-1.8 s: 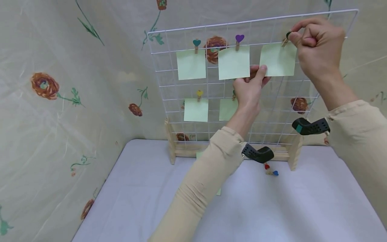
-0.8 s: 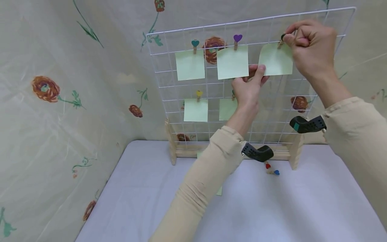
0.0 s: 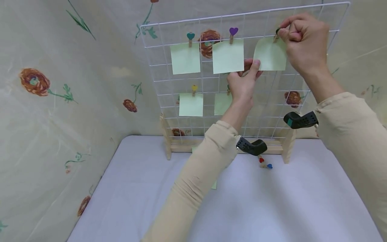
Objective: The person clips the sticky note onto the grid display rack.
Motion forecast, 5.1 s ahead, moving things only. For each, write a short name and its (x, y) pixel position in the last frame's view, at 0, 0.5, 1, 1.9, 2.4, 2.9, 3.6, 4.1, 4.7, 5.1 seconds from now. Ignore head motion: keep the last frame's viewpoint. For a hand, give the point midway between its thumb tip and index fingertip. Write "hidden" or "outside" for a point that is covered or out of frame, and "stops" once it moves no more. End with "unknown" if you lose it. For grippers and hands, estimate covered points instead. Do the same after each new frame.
left hand: (259, 65) (258, 66) (257, 71) (246, 89) (242, 97) (240, 107) (235, 120) (233, 128) (225, 139) (218, 147)
right hand: (290, 44) (289, 45) (289, 46) (288, 69) (280, 81) (278, 98) (275, 112) (273, 123) (270, 138) (270, 148)

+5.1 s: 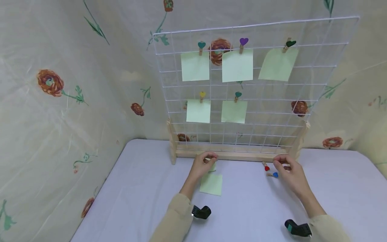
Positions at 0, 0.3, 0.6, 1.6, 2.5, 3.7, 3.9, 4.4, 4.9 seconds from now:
light green sticky note: (212, 184) (212, 184) (212, 184) (212, 184) (212, 184) (213, 184) (213, 184) (210, 177) (207, 169)
left hand: (223, 154) (218, 158) (214, 159) (212, 165) (219, 174) (218, 174) (217, 172) (213, 166) (208, 159)
right hand: (276, 158) (278, 163) (283, 165) (287, 169) (281, 171) (278, 173) (278, 173) (276, 175) (278, 173)

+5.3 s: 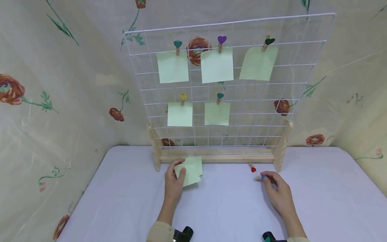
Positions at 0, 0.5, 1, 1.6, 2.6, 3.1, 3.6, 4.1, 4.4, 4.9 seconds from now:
light green sticky note: (188, 173) (201, 171) (209, 165) (219, 157) (232, 145) (234, 141) (238, 137) (243, 133) (243, 129) (245, 125)
blue heart clothespin: (261, 177) (266, 176) (263, 175) (265, 175) (267, 174) (269, 171) (271, 159) (270, 143) (272, 135) (270, 123)
left hand: (192, 161) (203, 159) (210, 156) (218, 148) (229, 135) (231, 131) (233, 128) (237, 124) (238, 121) (238, 118)
right hand: (266, 171) (268, 169) (267, 169) (265, 170) (267, 169) (272, 166) (275, 157) (274, 142) (275, 134) (273, 123)

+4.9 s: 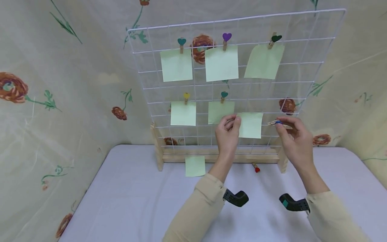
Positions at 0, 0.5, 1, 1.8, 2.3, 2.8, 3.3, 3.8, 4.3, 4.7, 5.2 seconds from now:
light green sticky note: (250, 125) (252, 122) (254, 119) (256, 115) (256, 115) (256, 114) stops
blue heart clothespin: (275, 122) (274, 115) (274, 109) (272, 104) (268, 101) (265, 100) (262, 98) stops
left hand: (243, 117) (245, 114) (247, 112) (249, 108) stops
right hand: (279, 122) (277, 114) (277, 109) (277, 104) (272, 102) (271, 100) (269, 99) (265, 99) stops

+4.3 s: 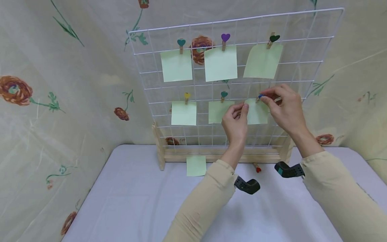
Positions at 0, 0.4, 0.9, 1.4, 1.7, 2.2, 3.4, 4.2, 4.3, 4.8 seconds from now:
left hand: (250, 105) (250, 105) (250, 105) (249, 108) (249, 110) (249, 113) (245, 121) (236, 127) (234, 128) (230, 133)
right hand: (264, 98) (264, 97) (264, 96) (263, 96) (263, 96) (265, 97) (266, 109) (264, 126) (264, 127) (263, 136)

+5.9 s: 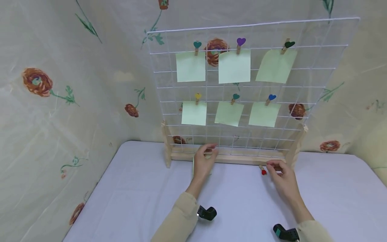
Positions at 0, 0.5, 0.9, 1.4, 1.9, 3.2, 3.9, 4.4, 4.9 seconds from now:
light green sticky note: (195, 167) (195, 167) (195, 167) (202, 164) (202, 164) (205, 150) (201, 143) (195, 144) (195, 142)
left hand: (222, 146) (210, 151) (203, 154) (203, 157) (206, 157) (207, 144) (204, 139) (201, 140) (200, 140)
right hand: (269, 161) (272, 166) (278, 167) (275, 168) (274, 168) (268, 168) stops

